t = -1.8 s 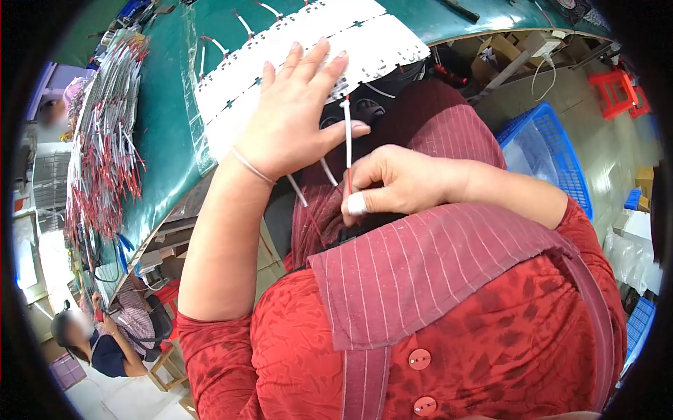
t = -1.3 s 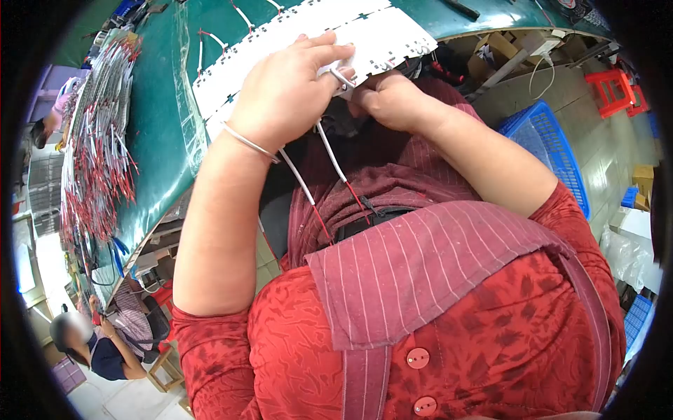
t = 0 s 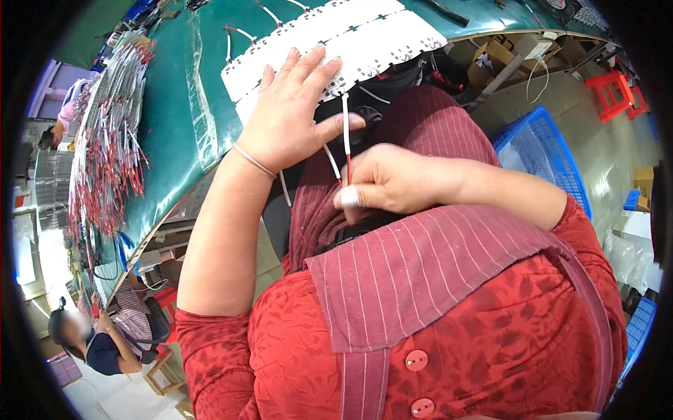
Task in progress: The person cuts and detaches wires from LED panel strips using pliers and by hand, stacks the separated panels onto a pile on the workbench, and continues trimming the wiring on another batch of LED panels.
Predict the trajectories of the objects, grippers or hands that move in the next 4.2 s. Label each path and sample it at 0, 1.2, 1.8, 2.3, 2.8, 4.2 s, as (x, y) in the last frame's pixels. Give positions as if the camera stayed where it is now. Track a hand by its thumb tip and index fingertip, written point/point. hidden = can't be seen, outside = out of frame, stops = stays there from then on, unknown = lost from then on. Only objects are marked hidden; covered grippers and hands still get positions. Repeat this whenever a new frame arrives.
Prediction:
left hand: (338, 109)/(337, 63) (333, 87)/(332, 56) (314, 110)/(315, 76) (301, 103)/(315, 73) (248, 140)/(280, 96) (274, 142)/(281, 96)
right hand: (338, 205)/(351, 219) (338, 120)/(353, 144) (318, 150)/(335, 166) (313, 124)/(330, 142) (289, 169)/(289, 190) (396, 8)/outside

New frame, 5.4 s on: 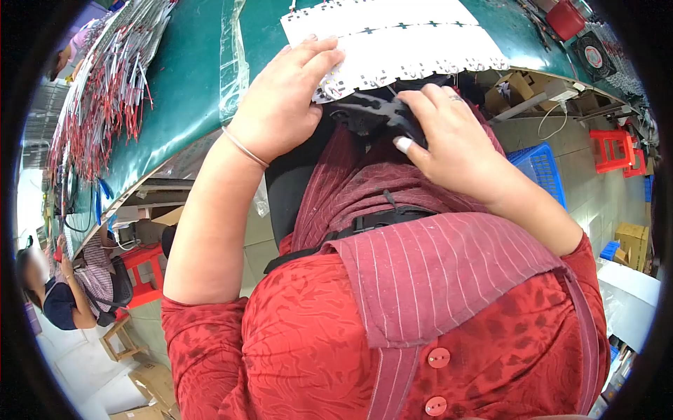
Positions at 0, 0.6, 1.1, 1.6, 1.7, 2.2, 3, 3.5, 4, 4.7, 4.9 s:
white LED panel with wires: (391, 38) (392, 35) (396, 35) (400, 37) (396, 36) (383, 41) (372, 42) (368, 44) (363, 44) (367, 45) (371, 43)
black needle-nose pliers: (391, 111) (390, 116) (422, 108) (455, 101) (447, 108) (453, 123) (453, 120) (461, 106) (461, 105) (465, 97) (469, 121)
left hand: (305, 94)/(342, 54) (302, 86)/(343, 53) (306, 90)/(354, 56) (364, 100)/(384, 40) (349, 93)/(387, 51) (326, 99)/(359, 53) (331, 88)/(376, 53) (344, 81)/(404, 52) (338, 79)/(398, 51) (331, 85)/(394, 57) (324, 78)/(391, 51)
right hand: (408, 135)/(406, 95) (404, 133)/(407, 113) (424, 117)/(423, 106) (461, 122)/(468, 101) (457, 128)/(459, 108) (453, 145)/(461, 126) (458, 143)/(465, 130) (464, 124)/(471, 115) (467, 122)/(469, 111) (471, 116)/(473, 107) (464, 139)/(473, 125)

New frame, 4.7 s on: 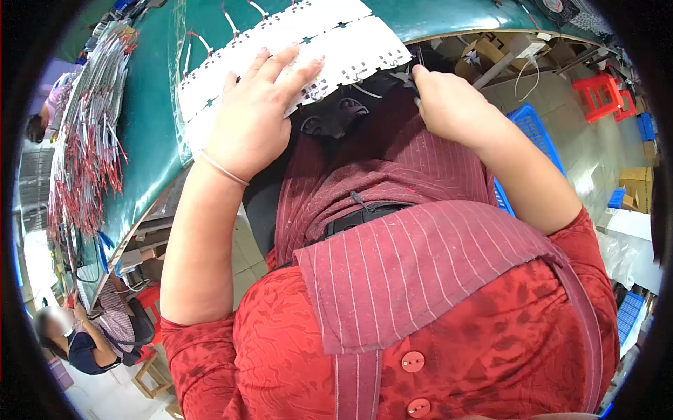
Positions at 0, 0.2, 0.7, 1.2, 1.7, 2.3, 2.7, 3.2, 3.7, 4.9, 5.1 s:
white LED panel with wires: (288, 59) (289, 57) (262, 41) (265, 43) (260, 70) (238, 67) (309, 54) (273, 52) (275, 52) (283, 56) (281, 56)
black needle-nose pliers: (405, 79) (413, 102) (425, 80) outside (435, 7) stops
left hand: (266, 108)/(318, 62) (255, 104)/(310, 58) (281, 80)/(286, 37) (297, 94)/(286, 40) (280, 135)/(272, 74) (229, 137)/(281, 126) (191, 35)/(209, 40) (238, 24)/(226, 17) (310, 28)/(313, 1) (365, 50)/(369, 31) (365, 54)/(373, 31)
right hand: (424, 96)/(424, 86) (422, 122)/(429, 105) (420, 105)/(432, 82) outside (393, 60)/(398, 113) (364, 101)/(339, 105) (372, 99)/(368, 101) (381, 95)/(359, 99) (392, 123)/(384, 145) (362, 76)/(369, 95) (362, 89)/(370, 108)

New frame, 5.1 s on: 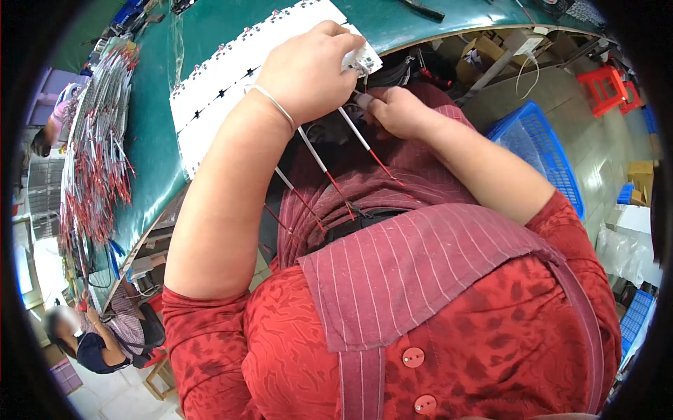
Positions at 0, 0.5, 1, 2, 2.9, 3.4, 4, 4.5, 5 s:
white LED panel with wires: (269, 73) (269, 71) (268, 72) (286, 61) (283, 62) (295, 59) (295, 57) (291, 63) (288, 63)
left hand: (349, 66)/(358, 41) (328, 113)/(333, 56) (314, 73)/(323, 54) (328, 105)/(327, 62) (271, 103)/(285, 63) (304, 100)/(302, 70) (298, 95)/(306, 67) (253, 143)/(267, 96) (264, 117)/(270, 91)
right hand: (353, 99)/(364, 117) (352, 190)/(354, 204) (323, 95)/(323, 105) (330, 171)/(340, 180) (327, 126)/(329, 152) (310, 139)/(321, 154) (309, 116)/(317, 130) (306, 160)/(311, 185) (289, 129)/(295, 139)

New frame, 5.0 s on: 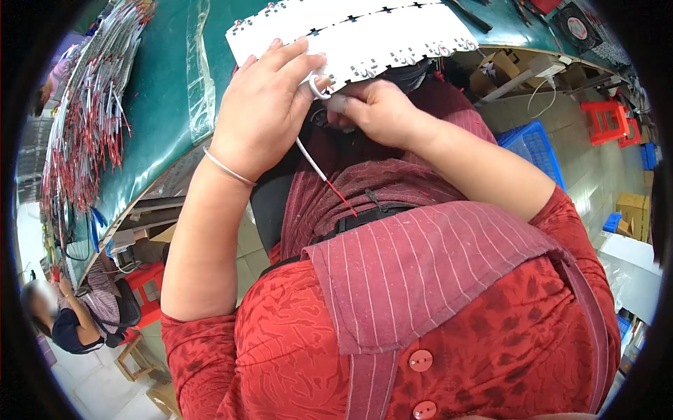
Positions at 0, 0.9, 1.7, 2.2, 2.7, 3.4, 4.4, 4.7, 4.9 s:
black needle-nose pliers: (469, 15) (469, 15) (469, 15) (469, 15) (469, 15) outside (391, 154) (354, 116) (346, 119)
left hand: (306, 83)/(318, 56) (303, 83)/(321, 57) (279, 125)/(283, 78) (272, 98)/(282, 76) (265, 111)/(280, 77) (267, 130)/(283, 78) (267, 112)/(288, 66) (260, 110)/(287, 64) (257, 109)/(284, 60)
right hand: (325, 103)/(327, 115) (317, 104)/(323, 114) (296, 195)/(306, 199) (296, 116)/(295, 130) (289, 131)/(299, 143) outside (410, 189)/(396, 166) (370, 140)/(366, 110) (369, 139)/(365, 111)

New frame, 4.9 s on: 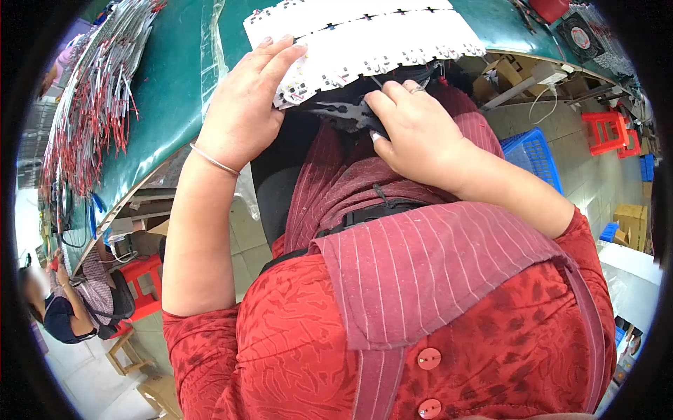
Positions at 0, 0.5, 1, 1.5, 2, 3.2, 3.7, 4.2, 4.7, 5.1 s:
white LED panel with wires: (360, 29) (359, 31) (361, 32) (365, 30) (362, 33) (334, 40) (321, 48) (326, 45) (320, 45) (321, 42)
black needle-nose pliers: (355, 113) (347, 114) (401, 105) (378, 108) (413, 100) (429, 108) (434, 98) (407, 98) (464, 99) (427, 92)
left hand: (270, 98)/(302, 51) (274, 97)/(305, 52) (272, 94)/(307, 55) (268, 96)/(306, 54) (306, 92)/(347, 49) (292, 96)/(340, 52) (298, 83)/(360, 43) (305, 77)/(364, 41) (299, 79)/(356, 42) (297, 78)/(354, 41)
right hand: (378, 133)/(376, 105) (367, 126)/(366, 109) (418, 122)/(417, 101) (396, 119)/(390, 107) (434, 118)/(432, 108) (438, 122)/(443, 109) (442, 116)/(448, 96) (424, 111)/(418, 99) (467, 115)/(476, 99) (442, 106)/(439, 97)

